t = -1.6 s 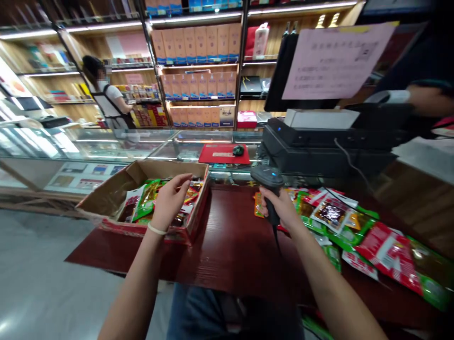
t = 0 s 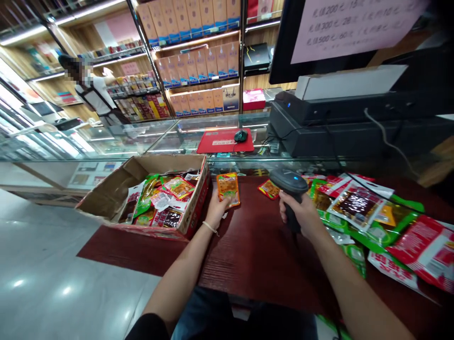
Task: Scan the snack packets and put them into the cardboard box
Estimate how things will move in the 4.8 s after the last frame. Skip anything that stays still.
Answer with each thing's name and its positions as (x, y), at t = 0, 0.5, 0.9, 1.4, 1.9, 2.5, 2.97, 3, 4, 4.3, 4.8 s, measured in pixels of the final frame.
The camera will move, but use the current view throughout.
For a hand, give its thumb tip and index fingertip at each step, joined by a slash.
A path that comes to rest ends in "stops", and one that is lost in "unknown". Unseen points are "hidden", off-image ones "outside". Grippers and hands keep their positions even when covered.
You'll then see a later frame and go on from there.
black handheld barcode scanner: (289, 187) (262, 201) (268, 195) (279, 188) (228, 180) (257, 176) (339, 175) (342, 175) (335, 180) (308, 183) (271, 197)
orange snack packet: (228, 189) (225, 185) (227, 186) (233, 171) (127, 201) (131, 200) stops
small pink and white snack packet: hidden (288, 193) (288, 193) (288, 193) (288, 193) (288, 193) (288, 193) (288, 193) (273, 193) (244, 190) (233, 182)
left hand: (233, 197)/(229, 188) (232, 194)/(227, 185) (232, 194)/(227, 186) (227, 182)/(226, 175) (139, 184)/(137, 176) (159, 178)/(162, 170) (268, 180)/(269, 174) (273, 181)/(274, 175) (277, 197)/(275, 198) (239, 187)/(237, 188) (234, 187)/(230, 182)
right hand: (279, 193)/(283, 200) (256, 212)/(257, 209) (260, 207)/(267, 207) (269, 197)/(272, 205) (219, 191)/(227, 196) (249, 187)/(255, 191) (327, 181)/(330, 185) (330, 181)/(334, 184) (324, 183)/(324, 186) (301, 189)/(305, 192) (267, 210)/(268, 198)

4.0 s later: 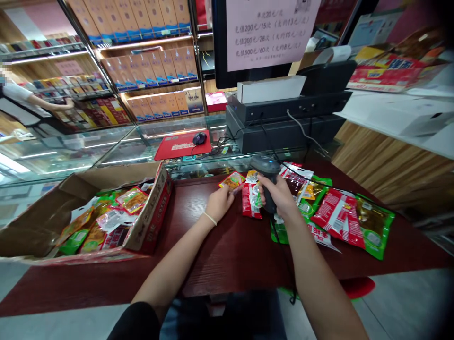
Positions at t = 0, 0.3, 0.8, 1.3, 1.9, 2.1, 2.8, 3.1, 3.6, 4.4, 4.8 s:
black handheld barcode scanner: (266, 172) (248, 177) (222, 195) (227, 191) (226, 178) (201, 180) (177, 187) (202, 178) (257, 170) (263, 172) (250, 175)
small pink and white snack packet: (231, 190) (204, 191) (194, 185) (196, 188) (173, 175) (135, 185) hidden hidden hidden hidden hidden
red and yellow snack packet: (233, 180) (233, 180) (233, 180) (233, 180) (233, 180) (233, 180) (233, 180) (233, 180) (233, 180) (231, 180) (198, 179)
left hand: (232, 194)/(231, 194) (197, 190)/(196, 191) (192, 191)/(190, 186) (194, 190)/(191, 188) (163, 181)/(162, 178) (112, 191)/(117, 185) (70, 210)/(80, 201) (96, 192)/(106, 183) (217, 176)/(219, 174) (232, 185)/(227, 181) (200, 183)/(197, 181)
right hand: (258, 176)/(261, 178) (241, 184)/(248, 185) (219, 207)/(222, 195) (223, 201)/(228, 195) (217, 189)/(226, 195) (192, 192)/(203, 197) (169, 200)/(182, 201) (193, 191)/(201, 192) (249, 176)/(254, 180) (255, 176)/(258, 180) (243, 183)/(247, 189)

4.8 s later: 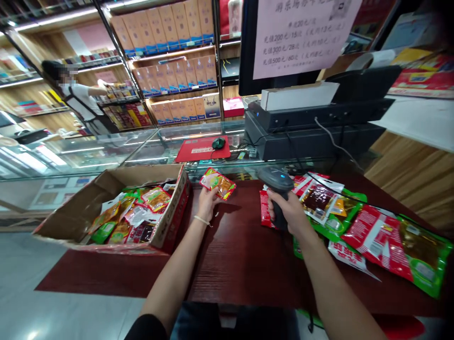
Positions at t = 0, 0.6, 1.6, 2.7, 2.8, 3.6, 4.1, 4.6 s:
black handheld barcode scanner: (276, 184) (242, 204) (248, 184) (236, 189) (240, 188) (378, 197) (356, 194) (277, 186)
red and yellow snack packet: (218, 183) (207, 187) (198, 175) hidden hidden (140, 204) stops
white packet with dark red snack: (319, 199) (319, 199) (319, 199) (319, 199) (319, 199) (319, 199) (295, 199) (241, 199)
green-edged snack packet: (287, 201) (287, 201) (287, 201) (287, 201) (287, 201) (290, 212) (291, 219) (243, 216)
left hand: (220, 188)/(216, 185) (211, 190)/(208, 186) (192, 184)/(186, 177) (129, 194)/(132, 183) (133, 193)/(136, 181) (318, 201)/(319, 193) (291, 214)/(289, 199) (237, 215)/(236, 201)
right hand: (268, 191)/(271, 197) (239, 216)/(242, 210) (237, 193)/(243, 200) (227, 199)/(232, 202) (232, 198)/(236, 201) (365, 202)/(365, 209) (345, 198)/(345, 206) (268, 192)/(274, 197)

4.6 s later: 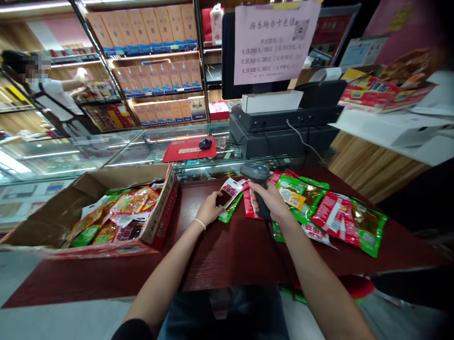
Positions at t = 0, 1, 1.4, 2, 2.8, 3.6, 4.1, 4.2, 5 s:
black handheld barcode scanner: (256, 178) (233, 188) (238, 184) (238, 185) (236, 190) (244, 183) (253, 177) (253, 177) (243, 181)
white packet with dark red snack: (228, 194) (198, 176) (190, 175) (191, 176) (101, 206) (81, 222) stops
slim red snack packet: (242, 184) (219, 186) (219, 186) (219, 186) (219, 186) (219, 186) (231, 183) (229, 184) (209, 184)
green-edged snack packet: (230, 209) (220, 207) stops
left hand: (224, 208)/(223, 196) (200, 189)/(199, 187) (205, 181)/(200, 179) (205, 181)/(201, 179) (88, 205)/(79, 196) (207, 184)/(208, 180) (224, 188)/(220, 181) (224, 190)/(219, 182) (205, 191)/(201, 188)
right hand: (249, 183)/(254, 188) (229, 195)/(235, 194) (234, 193)/(240, 193) (233, 194)/(240, 199) (228, 197)/(235, 208) (237, 189)/(243, 195) (247, 183)/(249, 185) (246, 183)/(249, 185) (237, 189)/(242, 192)

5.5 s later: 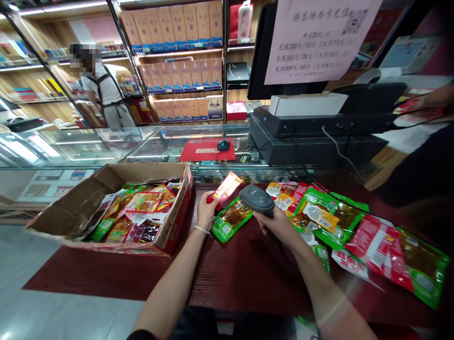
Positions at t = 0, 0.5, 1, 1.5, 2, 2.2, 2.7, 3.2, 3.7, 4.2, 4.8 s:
black handheld barcode scanner: (258, 201) (267, 195) (267, 190) (236, 189) (251, 187) (262, 190) (271, 191) (266, 195) (253, 205) (257, 200) (267, 188)
slim red snack packet: (226, 189) (228, 187) (197, 156) (117, 207) stops
green-edged snack packet: (231, 219) (231, 219) (231, 219) (231, 219) (231, 219) (231, 219) (235, 216) (219, 199) (220, 196) (220, 195) (215, 176)
left hand: (220, 198)/(216, 193) (221, 196)/(217, 192) (172, 179)/(168, 171) (92, 203)/(92, 197) (167, 193)/(170, 186) (216, 198)/(220, 192) (233, 218)/(228, 208) (222, 204)/(218, 195) (221, 202)/(219, 197) (220, 202)/(217, 196) (208, 189)/(203, 177)
right hand: (253, 213)/(259, 214) (259, 204)/(264, 211) (256, 199)/(259, 208) (226, 199)/(232, 211) (243, 197)/(247, 200) (255, 199)/(257, 201) (266, 199)/(269, 206) (259, 202)/(264, 207) (247, 220)/(250, 214) (252, 211)/(257, 210) (255, 197)/(258, 206)

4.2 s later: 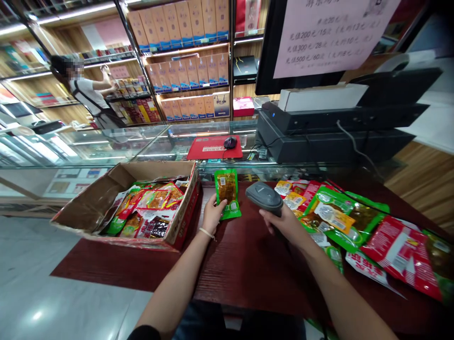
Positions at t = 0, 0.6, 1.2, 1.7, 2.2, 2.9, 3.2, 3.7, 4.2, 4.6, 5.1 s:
black handheld barcode scanner: (265, 199) (276, 187) (211, 188) (251, 191) (339, 194) (421, 216) (382, 207) (278, 194) (256, 215) (261, 209) (254, 195)
green-edged snack packet: (227, 194) (223, 174) (128, 200) stops
small yellow and white snack packet: (334, 217) (334, 217) (334, 217) (334, 217) (337, 220) (342, 224) (303, 200) (223, 189) (217, 191) (218, 191) (179, 179)
left hand: (227, 201)/(225, 194) (215, 188)/(210, 176) (130, 200)/(130, 190) (160, 191)/(162, 182) (268, 195)/(270, 189) (332, 218)/(326, 204) (300, 203)/(296, 204) (223, 193)/(222, 189) (217, 193)/(216, 189) (217, 192)/(216, 190) (175, 184)/(178, 180)
right hand: (260, 211)/(265, 209) (264, 197)/(267, 205) (202, 201)/(208, 203) (242, 201)/(248, 205) (326, 201)/(328, 206) (402, 218)/(402, 225) (366, 211)/(366, 216) (273, 205)/(277, 207) (252, 228)/(255, 226) (255, 221)/(263, 226) (244, 207)/(253, 218)

